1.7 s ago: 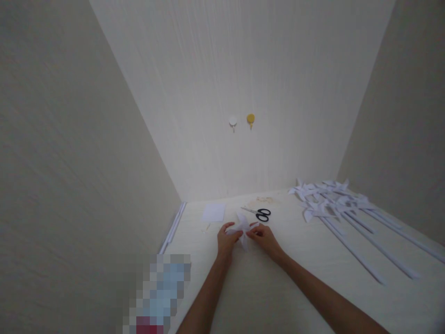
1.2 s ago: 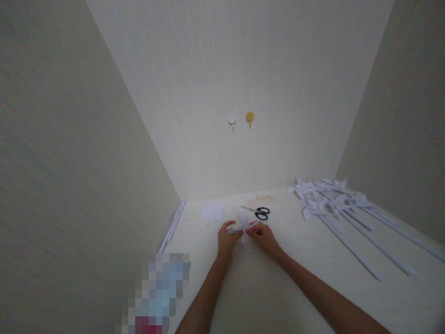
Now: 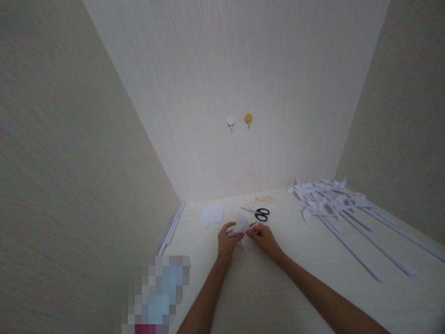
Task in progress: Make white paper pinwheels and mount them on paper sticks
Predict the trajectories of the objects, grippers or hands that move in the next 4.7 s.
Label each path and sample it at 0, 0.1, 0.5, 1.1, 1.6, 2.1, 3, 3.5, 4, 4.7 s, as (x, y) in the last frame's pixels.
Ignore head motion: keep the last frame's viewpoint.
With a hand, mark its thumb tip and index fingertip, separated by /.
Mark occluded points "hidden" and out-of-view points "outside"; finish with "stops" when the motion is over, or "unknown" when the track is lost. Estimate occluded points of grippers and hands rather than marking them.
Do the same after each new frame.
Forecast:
white paper pinwheel: (244, 229) (244, 229) (244, 229) (243, 229) (245, 231) (245, 234) (244, 262) (241, 261) (242, 263) (233, 230)
small toothpick piece: hidden hidden hidden hidden hidden hidden (214, 236) hidden hidden (254, 227)
left hand: (244, 235)/(236, 224) (244, 235)/(236, 223) (245, 234)/(235, 222) (243, 233)/(233, 223) (243, 234)/(234, 225) (243, 239)/(237, 227) (240, 270)/(244, 249) (241, 262)/(237, 248) (240, 269)/(242, 250) (230, 231)/(228, 223)
right hand: (246, 231)/(247, 236) (246, 231)/(247, 236) (246, 231)/(247, 236) (247, 232)/(245, 228) (255, 223)/(253, 217) (258, 221)/(256, 225) (238, 242)/(242, 243) unknown

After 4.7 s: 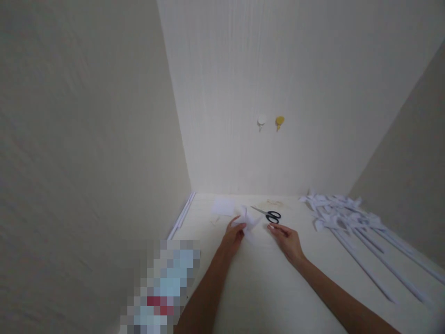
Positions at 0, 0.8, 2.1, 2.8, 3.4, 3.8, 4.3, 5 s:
white paper pinwheel: (248, 225) (257, 226) (260, 228) (261, 231) stops
small toothpick piece: (268, 226) (272, 235) hidden hidden hidden hidden hidden hidden
left hand: (246, 225)/(243, 218) (256, 227)/(247, 222) (258, 232)/(252, 225) (261, 233)/(259, 229) (262, 232)/(260, 229) (263, 233)/(260, 230) stops
right hand: (270, 230)/(269, 226) (274, 238)/(272, 235) (265, 234)/(265, 239) stops

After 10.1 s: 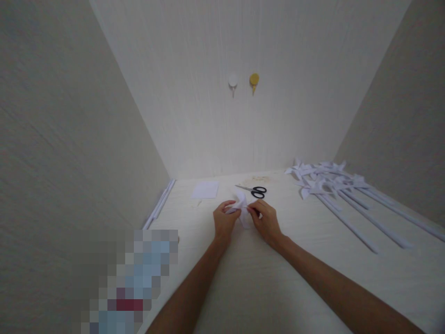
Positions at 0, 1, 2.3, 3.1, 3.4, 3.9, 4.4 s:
left hand: (241, 211)/(236, 202) (242, 210)/(226, 197) (240, 209)/(228, 197) stops

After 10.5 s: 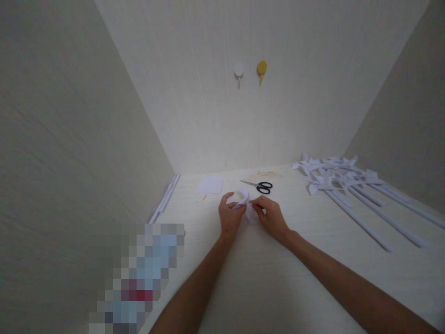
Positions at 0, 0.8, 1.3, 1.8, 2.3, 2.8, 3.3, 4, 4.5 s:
right hand: (254, 205)/(249, 206) (254, 205)/(256, 212) (253, 205)/(256, 212) (252, 204)/(255, 209) (254, 203)/(253, 207) (253, 204)/(253, 209) stops

